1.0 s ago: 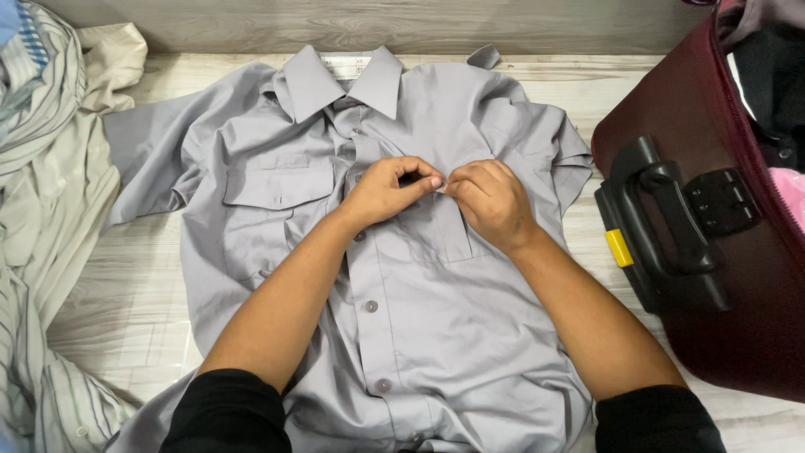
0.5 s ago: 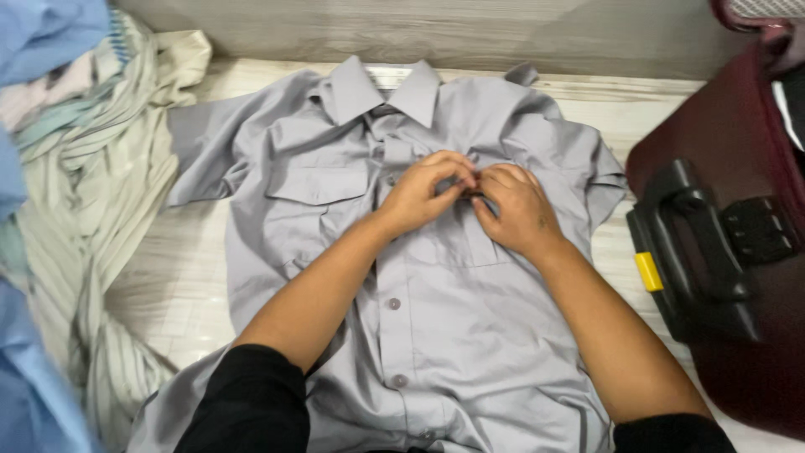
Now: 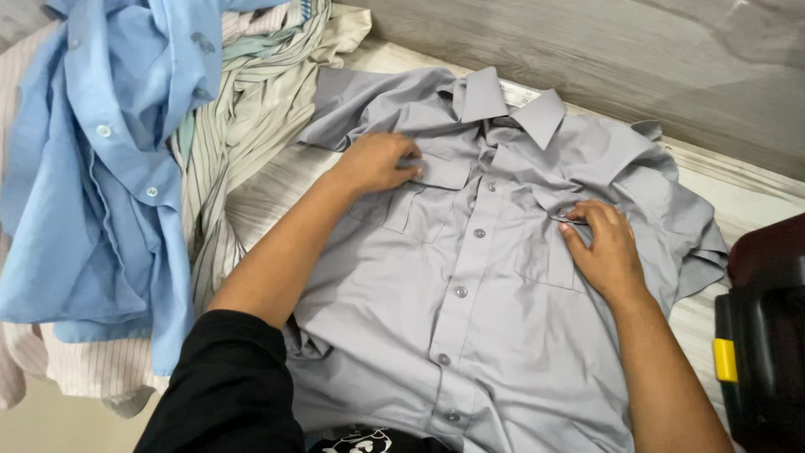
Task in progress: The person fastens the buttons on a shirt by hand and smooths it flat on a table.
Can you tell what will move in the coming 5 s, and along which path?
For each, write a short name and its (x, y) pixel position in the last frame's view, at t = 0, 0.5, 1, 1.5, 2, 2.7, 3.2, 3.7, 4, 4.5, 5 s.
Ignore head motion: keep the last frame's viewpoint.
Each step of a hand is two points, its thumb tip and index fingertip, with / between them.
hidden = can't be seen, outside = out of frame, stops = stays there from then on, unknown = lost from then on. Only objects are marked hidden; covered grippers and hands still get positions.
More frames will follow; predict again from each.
left hand: (417, 176)/(419, 162) (411, 186)/(416, 172) (411, 158)/(411, 156) (421, 177)/(425, 168) (426, 173)/(423, 168) (421, 165)/(420, 163) (422, 174)/(422, 170) (421, 175)/(422, 169) (422, 177)/(422, 168) (416, 166)/(422, 166) (418, 168)/(424, 163)
right hand: (562, 229)/(573, 217) (566, 214)/(578, 209) (425, 189)/(429, 182) (431, 182)/(437, 179) (432, 175)/(440, 172) (433, 172)/(441, 170) (429, 180)/(433, 173) (435, 175)/(432, 153) (431, 178)/(430, 164) (431, 172)/(436, 165) (429, 173)/(437, 170)

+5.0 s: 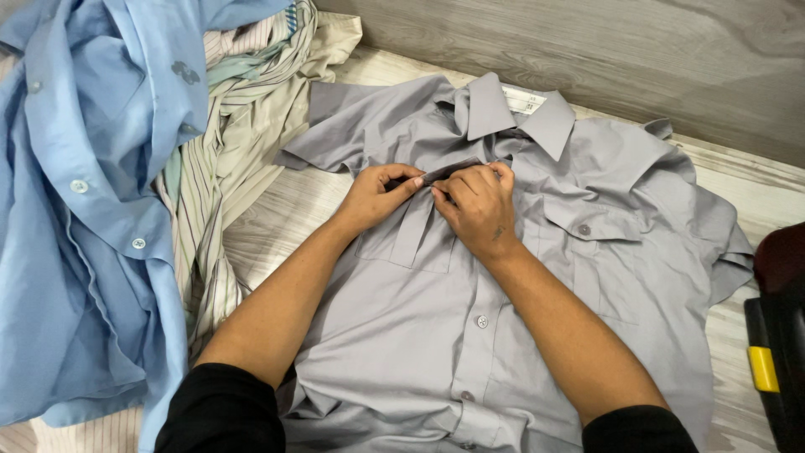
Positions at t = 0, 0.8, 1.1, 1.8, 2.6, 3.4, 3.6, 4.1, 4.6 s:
left hand: (421, 185)/(427, 179) (427, 193)/(427, 185) stops
right hand: (432, 191)/(440, 188) (433, 195)/(439, 183) (439, 191)/(433, 180) (438, 195)/(440, 177) (434, 187)/(447, 179) (439, 191)/(451, 188) (442, 189)/(453, 187) (444, 189)/(450, 185) (448, 196)/(446, 191)

